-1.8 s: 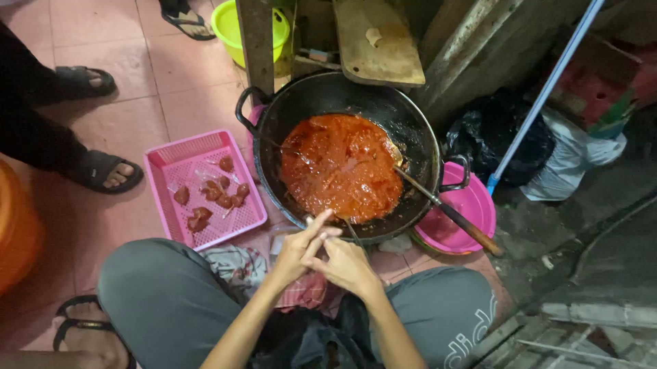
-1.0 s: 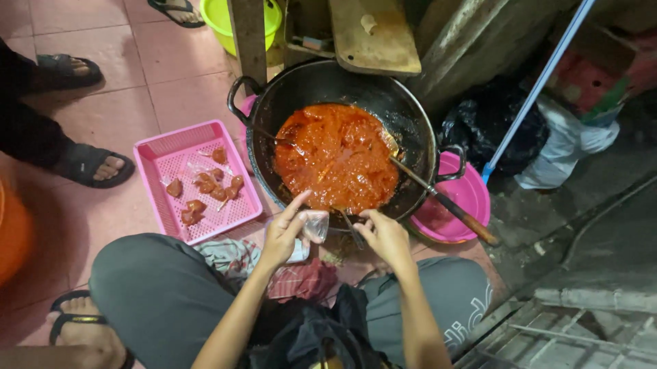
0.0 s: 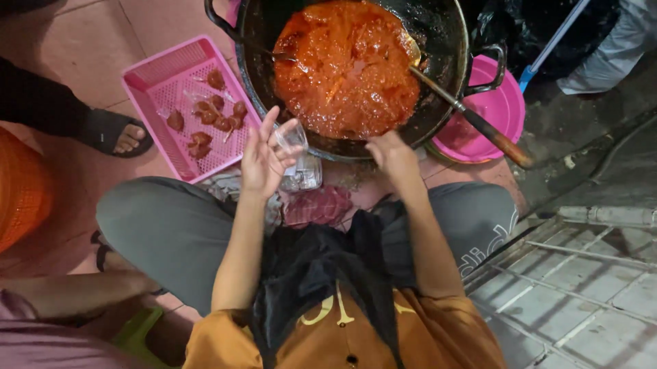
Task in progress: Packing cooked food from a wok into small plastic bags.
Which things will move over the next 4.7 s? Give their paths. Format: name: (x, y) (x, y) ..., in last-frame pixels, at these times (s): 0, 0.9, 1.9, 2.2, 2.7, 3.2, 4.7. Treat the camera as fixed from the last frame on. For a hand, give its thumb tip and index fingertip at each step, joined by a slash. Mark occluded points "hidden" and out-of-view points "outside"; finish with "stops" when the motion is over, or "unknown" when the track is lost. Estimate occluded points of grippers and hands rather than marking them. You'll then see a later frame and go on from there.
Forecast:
small metal spoon: (372, 141) (376, 90) (394, 110) (394, 112) (353, 85) (376, 72) (333, 84)
small clear plastic bag: (291, 137) (286, 129) (304, 123) (293, 120) (299, 124) (313, 121) (287, 114)
left hand: (249, 128)/(275, 109) (241, 125)/(267, 103) (259, 118)/(287, 99) (245, 118)/(274, 95) (253, 121)/(281, 101) (264, 114)/(297, 96) (237, 118)/(268, 95)
right hand: (368, 147)/(372, 139) (413, 88)/(405, 86) (439, 90)/(425, 93) (435, 73)/(423, 80) (396, 73)/(385, 76) (444, 20)/(425, 35) (371, 67)/(359, 70)

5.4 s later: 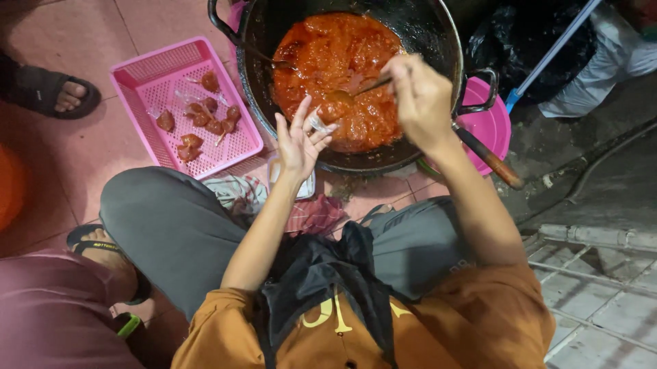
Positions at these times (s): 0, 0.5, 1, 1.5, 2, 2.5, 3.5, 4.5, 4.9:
small metal spoon: (363, 89) (379, 93) (373, 166) stops
small clear plastic bag: (317, 122) (316, 124) (319, 115) (334, 131) (338, 132) (353, 137) (355, 144) (330, 173) (317, 201)
left hand: (275, 114)/(307, 97) (271, 118)/(303, 100) (275, 121)/(300, 98) (319, 130)/(326, 122) (324, 124)/(319, 111) (342, 122)/(340, 118) (360, 174)/(365, 135) (326, 175)/(325, 175) (322, 196)/(326, 190)
right hand: (402, 62)/(391, 68) (433, 70)/(418, 74) (351, 168)/(349, 160) (352, 125)/(346, 121) (351, 134)/(361, 123) (374, 119)/(380, 109) (367, 135)/(370, 128) (347, 174)/(348, 186) (331, 174)/(326, 174)

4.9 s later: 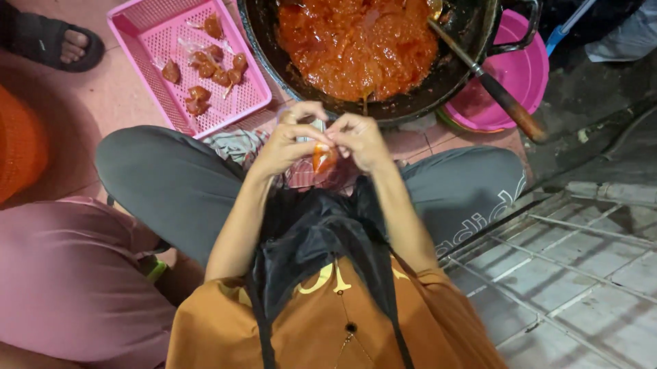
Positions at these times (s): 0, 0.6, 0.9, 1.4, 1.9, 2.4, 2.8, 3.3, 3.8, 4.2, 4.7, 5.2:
small clear plastic bag: (323, 156) (313, 124) (317, 123) (309, 133) (238, 85) (190, 89) stops
red checked cloth: (316, 178) (316, 178) (316, 178) (316, 178) (316, 178) (330, 189) (332, 187) (330, 190) (334, 177) (317, 181) (330, 169) (330, 169)
left hand: (324, 150)/(328, 143) (309, 122)/(316, 108) (316, 125)/(316, 118) (306, 118)/(307, 123) (245, 105)/(240, 104) (319, 169)/(332, 181) (321, 177)/(333, 182) (321, 174)/(339, 183) (332, 178)/(335, 181) (330, 172)/(328, 177) (309, 127)/(301, 116) (311, 123)/(314, 122)
right hand: (337, 126)/(333, 126) (316, 127)/(317, 116) (323, 123)/(329, 110) (316, 127)/(318, 117) (314, 159)/(310, 153) (319, 205)/(321, 186) (341, 189)/(345, 185) (331, 194)/(332, 190) (327, 195)/(331, 195) (307, 140)/(307, 141) (320, 138)/(319, 136) (332, 121)/(328, 119)

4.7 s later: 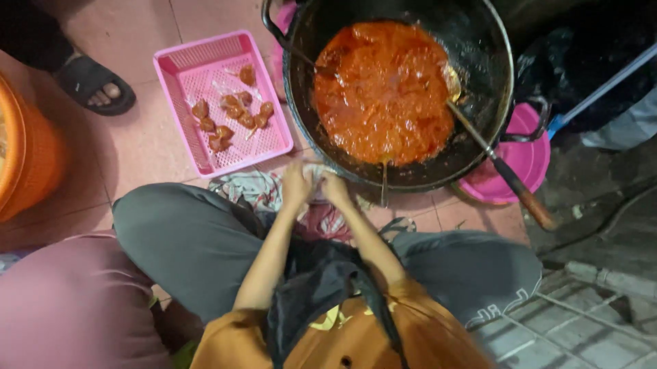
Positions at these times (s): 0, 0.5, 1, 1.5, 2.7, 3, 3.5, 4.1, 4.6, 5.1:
small metal spoon: (385, 179) (385, 179) (385, 179) (385, 179) (385, 179) (385, 179) (385, 179) (393, 133) (384, 82) (397, 69)
small clear plastic bag: hidden (321, 173) (318, 177) (327, 184) (337, 161) (341, 167) (338, 166) (316, 149) (309, 131) (324, 122)
left hand: (310, 170)/(304, 159) (313, 165)/(315, 164) (309, 170)/(310, 171) (330, 169)/(329, 175) (330, 149)/(328, 125) (334, 155)/(331, 129) (330, 154)/(328, 128) (296, 139)/(295, 116) (280, 127)/(287, 105) (289, 117)/(302, 96)
right hand: (319, 178)/(319, 176) (333, 164)/(329, 162) (339, 170)/(330, 165) (321, 189)/(327, 180) (376, 164)/(380, 158) (337, 190)/(347, 163) (344, 196)/(348, 171) (406, 124)/(406, 122) (411, 79)/(398, 81) (425, 65)/(415, 66)

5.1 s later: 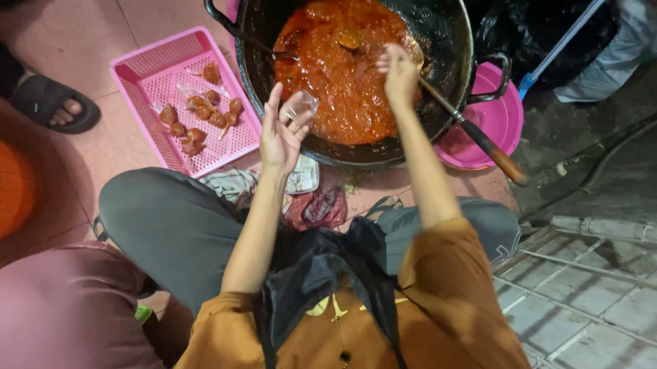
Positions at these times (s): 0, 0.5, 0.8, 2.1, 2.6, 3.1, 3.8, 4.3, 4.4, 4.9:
small metal spoon: (368, 50) (384, 57) (412, 55) (374, 85) (357, 65) (417, 59) (389, 81) (424, 72) (436, 70) (367, 130)
small clear plastic bag: (301, 107) (313, 97) (326, 93) (324, 102) (314, 100) (326, 95) (344, 96) (345, 98) (346, 98) (328, 95)
left hand: (265, 105)/(276, 84) (273, 93)/(290, 74) (285, 85)/(308, 69) (281, 91)/(314, 71) (269, 99)/(297, 77) (276, 92)/(307, 71) (296, 88)/(329, 68) (297, 91)/(331, 71) (295, 91)/(330, 70) (282, 100)/(315, 79)
right hand: (394, 45)/(385, 46) (415, 47)/(399, 54) (453, 28)/(431, 44) (390, 91)/(390, 86) (370, 55)/(363, 52) (456, 35)/(434, 50) (408, 73)/(410, 70) (477, 48)/(457, 56) (500, 45)/(471, 57) (368, 171)/(364, 142)

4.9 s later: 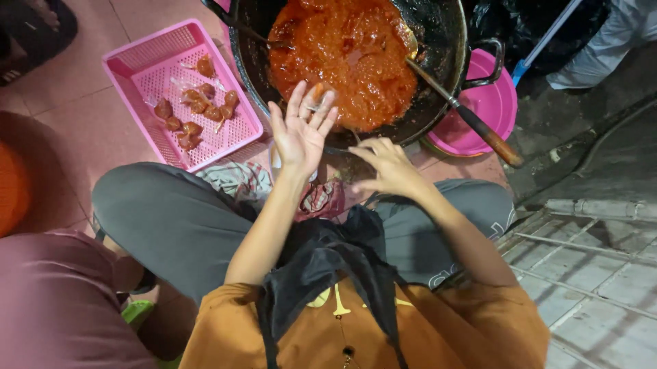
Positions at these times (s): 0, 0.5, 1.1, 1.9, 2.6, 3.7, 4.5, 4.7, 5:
small clear plastic bag: (317, 98) (332, 113) (346, 113) (321, 101) (340, 135) (355, 168) (324, 144) (308, 149) (313, 146)
left hand: (269, 102)/(305, 81) (313, 114)/(321, 103) (327, 100)/(322, 83) (347, 125)/(347, 135) (326, 133)/(330, 146) (336, 157)/(343, 153) (320, 153)/(326, 140) (307, 145)/(312, 133) (311, 148)/(312, 141)
right hand: (357, 177)/(354, 148) (347, 106)/(340, 102) (338, 120)/(339, 96) (325, 128)/(313, 104) (353, 138)/(351, 147) (331, 159)/(318, 165) (324, 157)/(325, 151) (310, 153)/(312, 143) (316, 147)/(320, 137)

